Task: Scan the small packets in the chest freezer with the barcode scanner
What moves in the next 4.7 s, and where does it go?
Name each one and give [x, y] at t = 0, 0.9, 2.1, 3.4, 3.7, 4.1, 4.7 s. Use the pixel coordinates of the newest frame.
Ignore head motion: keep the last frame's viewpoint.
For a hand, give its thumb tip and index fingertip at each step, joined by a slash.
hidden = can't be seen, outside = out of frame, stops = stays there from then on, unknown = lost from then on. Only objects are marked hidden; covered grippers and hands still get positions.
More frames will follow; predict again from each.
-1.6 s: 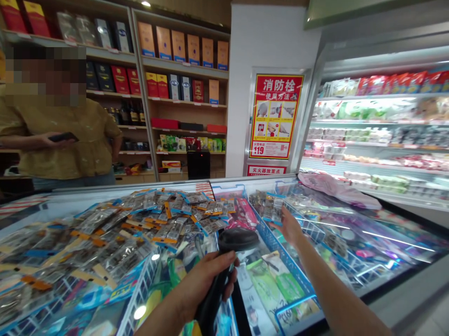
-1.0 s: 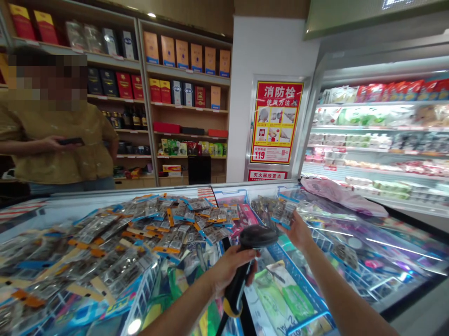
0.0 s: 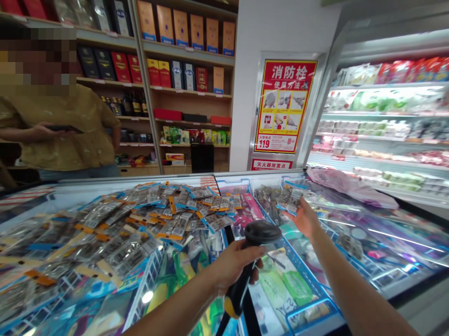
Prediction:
black and yellow barcode scanner: [247, 263] [238, 252] [181, 255] [193, 260] [202, 267] [210, 272] [202, 277]
small blue-edged snack packet: [291, 199] [292, 206] [314, 222] stops
small orange-edged snack packet: hidden hidden [226, 218] [248, 224] [260, 204] [257, 202] [266, 198]
left hand: [267, 249]/[263, 256] [255, 233]/[254, 242] [193, 231]/[198, 239] [202, 237]/[208, 248] [212, 246]/[218, 256] [222, 252]/[225, 262] [220, 252]/[221, 262]
right hand: [299, 198]/[294, 193] [296, 201]/[293, 200] [226, 200]/[224, 201] [251, 219]/[252, 223] [260, 210]/[263, 207] [262, 205]/[261, 202] [271, 202]/[269, 198]

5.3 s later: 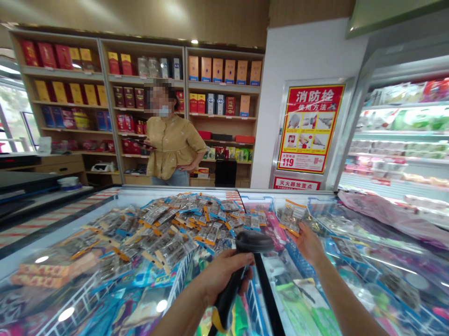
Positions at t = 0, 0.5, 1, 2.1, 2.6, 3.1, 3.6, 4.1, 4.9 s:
black and yellow barcode scanner: [239, 273] [240, 270] [242, 269] [258, 271] [255, 274] [255, 274] [253, 272] [252, 267] [251, 268]
small orange-edged snack packet: [292, 217] [290, 216] [291, 216] hidden [305, 221] [307, 221] [306, 220] [300, 219] [298, 218]
left hand: [253, 254]/[251, 263] [255, 255]/[251, 265] [256, 255]/[253, 265] [270, 252]/[270, 267] [269, 255]/[269, 268] [271, 258]/[268, 272] [269, 252]/[266, 265] stops

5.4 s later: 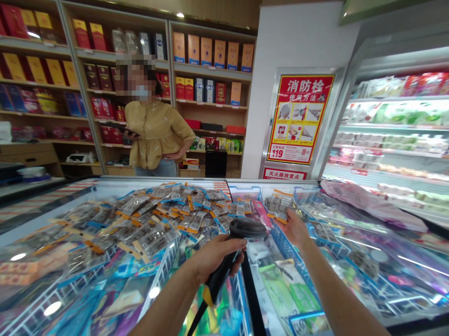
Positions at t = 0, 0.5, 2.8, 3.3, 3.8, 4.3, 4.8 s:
black and yellow barcode scanner: [229, 255] [229, 256] [202, 239] [201, 236] [199, 237] [206, 240] [216, 245]
small orange-edged snack packet: [280, 205] [280, 206] [306, 228] [313, 229] stops
small blue-edged snack packet: [243, 207] [243, 207] [243, 207] [243, 207] [246, 209] [282, 216] [284, 209]
left hand: [245, 242]/[244, 250] [245, 241]/[244, 250] [217, 219]/[217, 229] [212, 217]/[213, 229] [212, 218]/[212, 229] [219, 223]/[216, 236] [232, 230]/[228, 240]
right hand: [285, 209]/[282, 204] [286, 210]/[283, 206] [312, 222]/[316, 226] [268, 206]/[267, 206] [252, 207]/[249, 206] [280, 222]/[280, 215] [283, 210]/[283, 207]

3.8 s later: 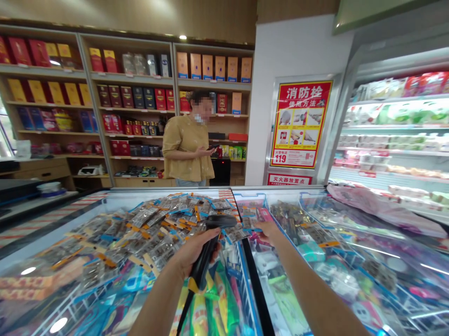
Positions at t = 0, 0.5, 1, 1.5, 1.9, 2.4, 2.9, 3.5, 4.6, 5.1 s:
black and yellow barcode scanner: [208, 248] [215, 251] [225, 256] [228, 262] [219, 257] [197, 254] [224, 274] [215, 273] stops
small blue-edged snack packet: [253, 218] [290, 226] [291, 220] [282, 211] [280, 217] [270, 211] [255, 214] [285, 211] [256, 220] hidden
left hand: [220, 229]/[220, 240] [227, 234]/[224, 247] [240, 240]/[236, 251] [240, 245]/[239, 256] [230, 241]/[231, 253] [213, 238]/[213, 252] [237, 256]/[237, 265] [229, 254]/[227, 268] [232, 254]/[230, 268] [232, 254]/[232, 267]
right hand: [259, 215]/[256, 214] [287, 230]/[287, 223] [290, 218]/[290, 215] [281, 212]/[279, 212] [282, 222]/[282, 221] [277, 212]/[277, 210] [273, 213]/[273, 211] [288, 213]/[287, 212] [269, 218]/[266, 215] unknown

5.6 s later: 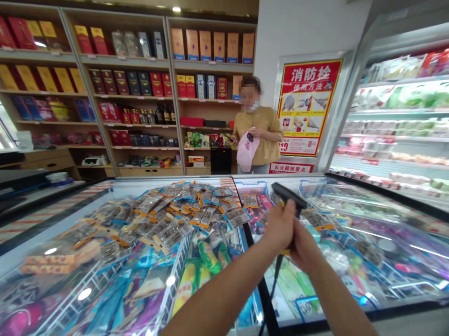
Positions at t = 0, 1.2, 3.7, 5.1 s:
black and yellow barcode scanner: [288, 217] [287, 250] [342, 268] [338, 253]
left hand: [299, 200]/[301, 208] [244, 198]/[243, 195] [260, 206]/[258, 203] [251, 200]/[250, 198]
right hand: [291, 215]/[276, 212] [279, 229]/[275, 237] [327, 246]/[323, 249] [325, 233]/[323, 237]

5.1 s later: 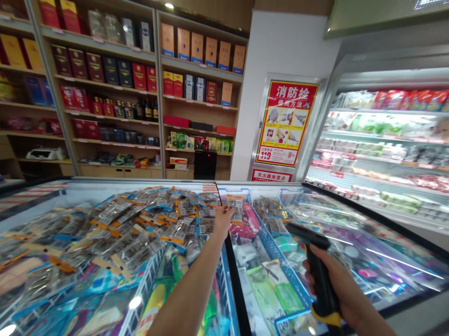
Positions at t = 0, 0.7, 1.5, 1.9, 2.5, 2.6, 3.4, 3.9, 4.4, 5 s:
black and yellow barcode scanner: [317, 268] [333, 248] [299, 241] [279, 239] [278, 226] [279, 231] [258, 254] [300, 234] [314, 234] [311, 235]
small orange-edged snack packet: [234, 208] [269, 220] [268, 226] stops
small blue-edged snack packet: hidden [220, 232] [220, 232] [230, 240] [233, 213] [226, 206] [212, 201] [229, 207] [239, 215] [250, 222]
left hand: [234, 209]/[233, 207] [267, 221]/[265, 214] [217, 230]/[216, 219] [227, 235]/[222, 218] [227, 216]/[224, 212] [224, 213]/[219, 207] [206, 210]/[208, 204] [224, 212]/[221, 205] unknown
right hand: [306, 247]/[303, 250] [325, 232]/[326, 240] [295, 225]/[292, 230] [277, 223]/[275, 229] [276, 216]/[272, 218] [276, 218]/[270, 220] [253, 234]/[250, 242] [295, 220]/[294, 224] [310, 222]/[308, 225] [306, 223]/[304, 227]

